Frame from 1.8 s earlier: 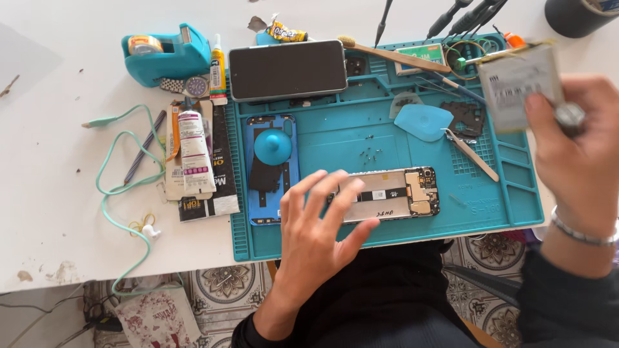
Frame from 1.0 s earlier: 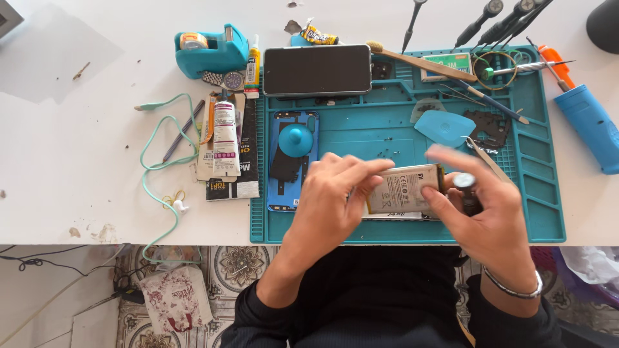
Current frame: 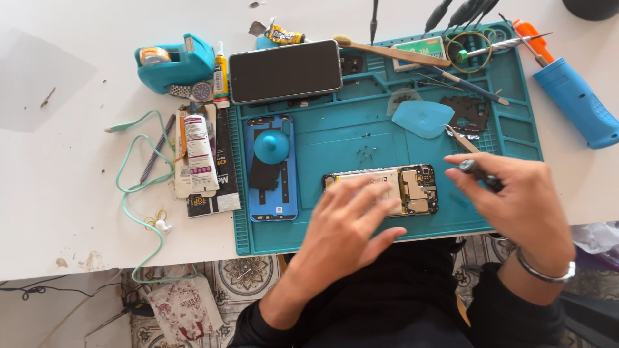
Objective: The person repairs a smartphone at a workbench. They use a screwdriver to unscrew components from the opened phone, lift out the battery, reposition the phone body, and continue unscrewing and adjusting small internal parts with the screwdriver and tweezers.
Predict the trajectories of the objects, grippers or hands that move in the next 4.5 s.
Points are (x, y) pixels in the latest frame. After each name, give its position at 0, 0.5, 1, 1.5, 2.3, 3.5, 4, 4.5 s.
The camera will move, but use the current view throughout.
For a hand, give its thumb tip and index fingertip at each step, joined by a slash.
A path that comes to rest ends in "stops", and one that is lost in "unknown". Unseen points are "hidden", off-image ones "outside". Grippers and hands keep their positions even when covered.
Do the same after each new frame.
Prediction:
silver phone battery: (368, 189) (365, 190) (364, 191) (366, 189) (372, 191) (380, 192) stops
dark grey precision screwdriver: (482, 175) (477, 174) (482, 172) (483, 172) (491, 165) (495, 144) (498, 147) (552, 144)
black motherboard cover plate: (265, 174) (265, 174) (265, 174) (265, 174) (265, 174) (265, 174) (271, 176) (250, 165)
left hand: (397, 229)/(391, 197) (410, 221)/(414, 199) (413, 217)/(419, 193) (408, 220)/(423, 191) (397, 222)/(407, 197) (360, 206)/(336, 181) (283, 170)/(255, 154) (246, 156)/(233, 146)
right hand: (451, 175)/(451, 155) (448, 175)/(448, 161) (453, 174)/(455, 160) (455, 175)/(456, 161) (467, 164)/(473, 148) (487, 141)/(500, 137) (491, 146)/(505, 140) (560, 146)/(551, 135)

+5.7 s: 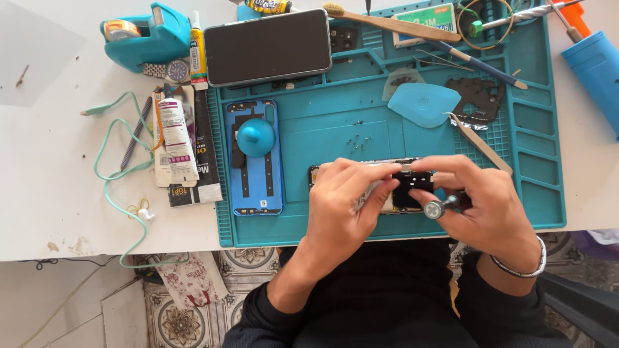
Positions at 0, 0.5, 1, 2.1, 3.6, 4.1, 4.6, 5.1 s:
dark grey precision screwdriver: (447, 205) (446, 191) (444, 181) (447, 188) (463, 193) (471, 191) (483, 189) (480, 189)
narrow black speaker module: (237, 145) (237, 145) (237, 145) (237, 145) (237, 145) (231, 145) (224, 144) (280, 174)
left hand: (396, 183)/(397, 169) (396, 190)/(396, 170) (399, 189)/(398, 162) (412, 196)/(408, 160) (424, 210)/(408, 159) (272, 168)/(231, 133) (216, 160)/(211, 157) (277, 197)/(266, 189)
right hand: (418, 195)/(423, 163) (426, 188)/(425, 161) (420, 183)/(423, 159) (428, 206)/(428, 166) (438, 199)/(440, 185) (440, 190)/(441, 179) (449, 184)/(451, 170) (446, 185)/(446, 172)

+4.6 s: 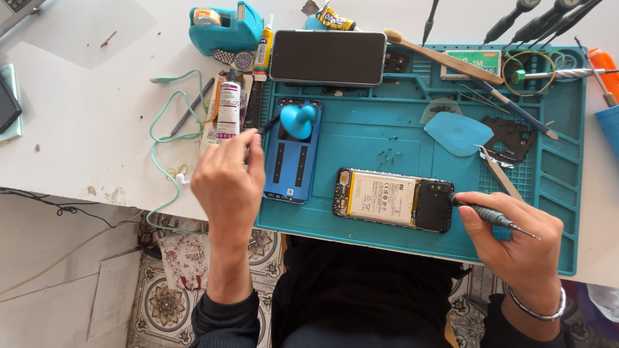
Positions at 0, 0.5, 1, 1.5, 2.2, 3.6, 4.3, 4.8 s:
narrow black speaker module: (268, 127) (312, 161) (321, 186) (321, 179) (346, 164) (343, 191) stops
left hand: (258, 138)/(254, 135) (304, 182)/(296, 172) (309, 183)/(307, 175) (308, 169)/(304, 158) (351, 186)/(349, 147) (345, 219)/(341, 185) (346, 209)/(351, 172) (349, 204)/(347, 179)

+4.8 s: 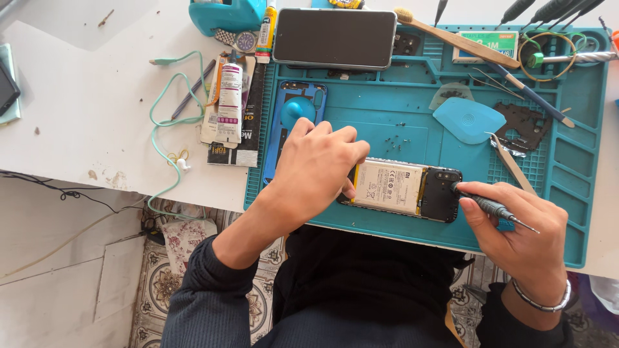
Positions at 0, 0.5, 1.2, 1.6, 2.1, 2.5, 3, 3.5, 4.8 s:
dark grey precision screwdriver: (491, 206) (491, 205) (492, 205) (491, 201) (482, 181) (428, 71) (412, 75) (408, 75) (419, 79)
narrow black speaker module: (348, 182) (349, 175) (349, 166) (338, 179) stops
left hand: (352, 190)/(351, 164) (352, 189)/(348, 165) (372, 233)/(346, 173) (351, 202)/(338, 183) (324, 210)/(316, 182) (370, 118)/(370, 105) (378, 137)/(376, 132) (378, 128)/(374, 122) (363, 58)/(367, 81)
right hand: (460, 198)/(464, 185) (463, 196)/(467, 183) (463, 195)/(467, 183) (464, 194)/(466, 180) (453, 179)/(455, 157) (401, 67)/(418, 58) (407, 88)/(397, 58) (397, 89)/(406, 69) (413, 85)/(426, 78)

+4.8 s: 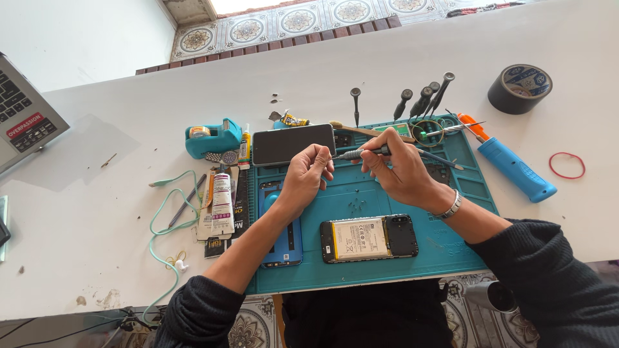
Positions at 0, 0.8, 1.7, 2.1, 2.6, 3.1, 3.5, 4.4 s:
dark grey precision screwdriver: (366, 152) (365, 150) (380, 175) (384, 167) (383, 168) (382, 166) (382, 166) (366, 174)
left hand: (327, 147)/(333, 161) (328, 148)/(333, 161) (355, 199)/(353, 196) (348, 181)/(348, 187) (345, 173)/(347, 188) (345, 173)/(347, 188) (346, 174)/(347, 191) (349, 199)/(347, 201)
right hand: (363, 155)/(370, 151) (367, 149)/(374, 147) (365, 169)/(380, 163) (377, 158)/(394, 155) (376, 158)/(394, 155) (374, 158)/(392, 155) (374, 159)/(391, 156) (358, 190)/(374, 151)

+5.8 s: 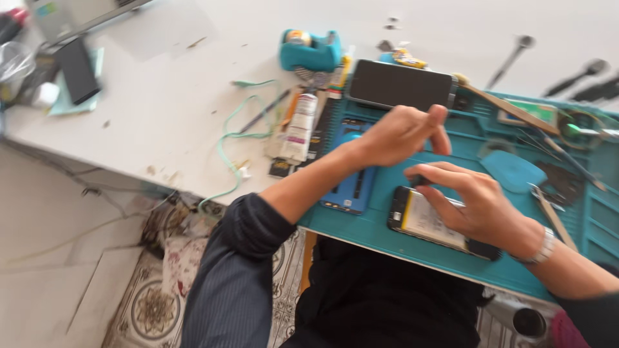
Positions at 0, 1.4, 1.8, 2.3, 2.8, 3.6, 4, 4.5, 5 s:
dark grey precision screwdriver: (418, 180) (430, 178) (432, 175) (435, 179) (426, 186) (515, 129) (517, 131) (518, 132) (524, 131)
left hand: (440, 109)/(441, 150) (442, 140)/(440, 137) (421, 130)/(421, 127) (432, 169)/(446, 161) (438, 174)/(448, 170) (458, 136)/(447, 139) (453, 127)/(442, 142) stops
right hand: (419, 192)/(418, 162) (433, 204)/(431, 168) (433, 200)/(437, 166) (425, 198)/(432, 172) (419, 199)/(424, 170) (506, 139)/(564, 107) (503, 144)/(568, 120) (505, 143)/(568, 120) (509, 143)/(574, 120)

